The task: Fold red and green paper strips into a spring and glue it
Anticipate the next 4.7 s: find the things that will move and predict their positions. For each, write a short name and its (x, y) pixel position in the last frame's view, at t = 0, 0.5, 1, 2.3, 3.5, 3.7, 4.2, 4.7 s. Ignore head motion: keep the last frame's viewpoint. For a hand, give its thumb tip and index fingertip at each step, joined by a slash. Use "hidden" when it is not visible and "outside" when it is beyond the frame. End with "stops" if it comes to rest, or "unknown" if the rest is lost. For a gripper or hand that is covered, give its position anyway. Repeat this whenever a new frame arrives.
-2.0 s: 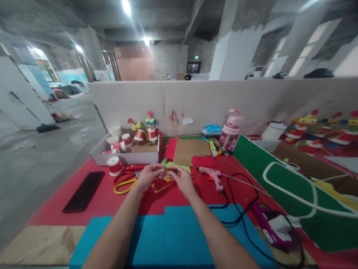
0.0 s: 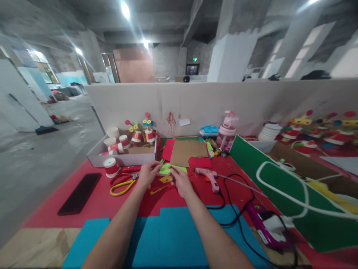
long light green paper strip: hidden (162, 163) (155, 154) (164, 181) (164, 186) (175, 175) (188, 172) (185, 173)
pale green narrow paper strip: hidden hidden hidden (171, 170) (171, 172) (182, 167) (193, 168) (190, 168)
left hand: (160, 166)/(161, 167) (158, 166)/(158, 166) (144, 165)/(144, 167) (161, 179)/(161, 174) (161, 174)/(156, 176) (154, 167)/(154, 172) (158, 176)/(160, 174) (151, 174)/(153, 174)
right hand: (171, 169)/(170, 168) (174, 167)/(174, 167) (170, 169)/(170, 163) (169, 168)/(168, 172) (161, 175)/(163, 175) (175, 165)/(174, 167) (187, 163)/(186, 162) (183, 163)/(183, 163)

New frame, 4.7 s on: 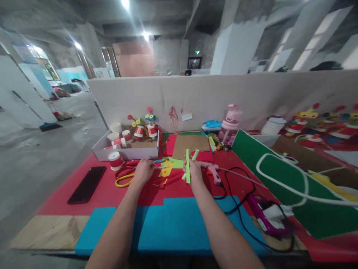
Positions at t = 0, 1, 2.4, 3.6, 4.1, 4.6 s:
long light green paper strip: (188, 166) (184, 168) (183, 169) (183, 170) (184, 169) (184, 174)
pale green narrow paper strip: (192, 161) (189, 161) (189, 161) (188, 162) (191, 162) (186, 169)
yellow paper scrap with cutout: (166, 172) (169, 165) (169, 170) (169, 164) (166, 151) (212, 145)
left hand: (154, 167)/(156, 167) (163, 170)/(165, 170) (165, 158)/(166, 159) (163, 166)/(162, 166) (159, 155)/(159, 155) (199, 145)/(203, 139)
right hand: (186, 156)/(185, 156) (182, 157)/(182, 158) (181, 158)/(181, 160) (181, 159)/(181, 161) (183, 159)/(184, 161) (182, 158)/(182, 164)

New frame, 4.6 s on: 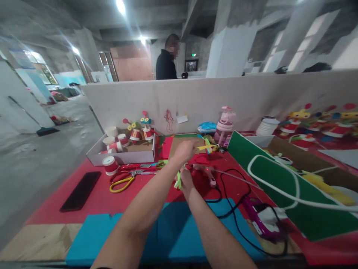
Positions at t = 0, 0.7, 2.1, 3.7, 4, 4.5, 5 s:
long light green paper strip: (179, 178) (179, 173) hidden hidden (184, 170) stops
pale green narrow paper strip: (181, 172) (185, 165) hidden hidden (189, 162) stops
yellow paper scrap with cutout: (206, 147) (199, 147) stops
light green paper rectangle: (170, 166) (172, 166) (153, 164) (159, 188) stops
left hand: (193, 148)/(197, 142) (166, 165)/(165, 162) (143, 168)/(146, 165) (155, 165)/(154, 165) (154, 166)/(153, 170) (154, 166)/(152, 171) (153, 160)/(154, 159)

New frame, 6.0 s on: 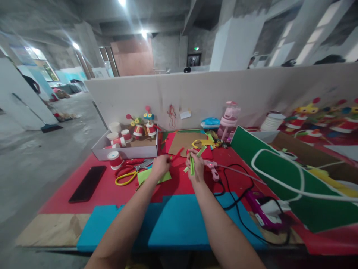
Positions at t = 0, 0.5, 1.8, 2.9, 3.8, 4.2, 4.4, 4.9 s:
long light green paper strip: (192, 164) (173, 168) (172, 150) stops
pale green narrow paper strip: (197, 156) (180, 162) (176, 174) stops
light green paper rectangle: (154, 176) (148, 169) (163, 177) stops
long red paper strip: (176, 155) (151, 151) (152, 162) (180, 152) (173, 153) (178, 153) (178, 152) (185, 150)
left hand: (169, 163)/(170, 163) (151, 149)/(148, 149) (142, 154)/(141, 158) (169, 165)/(166, 168) (171, 163)/(169, 168) (172, 165)/(173, 171) stops
right hand: (190, 152)/(190, 151) (172, 161)/(171, 158) (170, 162)/(167, 162) (173, 156)/(170, 158) (172, 157)/(170, 161) (173, 157)/(174, 162) (172, 157)/(173, 163) (175, 156)/(177, 163)

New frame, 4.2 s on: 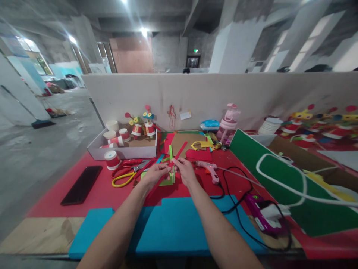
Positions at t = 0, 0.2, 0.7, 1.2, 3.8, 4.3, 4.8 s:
long red paper strip: (178, 155) (178, 154) (186, 151) (192, 154) (182, 162) stops
brown cardboard sheet: (187, 144) (187, 144) (187, 144) (187, 144) (181, 116) (183, 118) (185, 120)
left hand: (173, 167)/(173, 173) (173, 168)/(173, 173) (173, 169)/(172, 175) (167, 168)/(164, 174) (166, 172)/(170, 170) stops
right hand: (173, 158)/(174, 164) (172, 159)/(173, 165) (176, 158)/(177, 164) (178, 157)/(179, 164) (184, 107)/(182, 107) unknown

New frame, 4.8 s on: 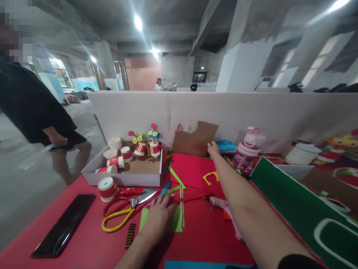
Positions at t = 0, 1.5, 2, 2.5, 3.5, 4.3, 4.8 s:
long light green paper strip: (177, 177) (177, 177) (177, 177) (177, 177) (185, 179) (182, 166) (179, 164)
red paper sheet: (192, 170) (192, 170) (192, 170) (197, 176) (193, 173) stops

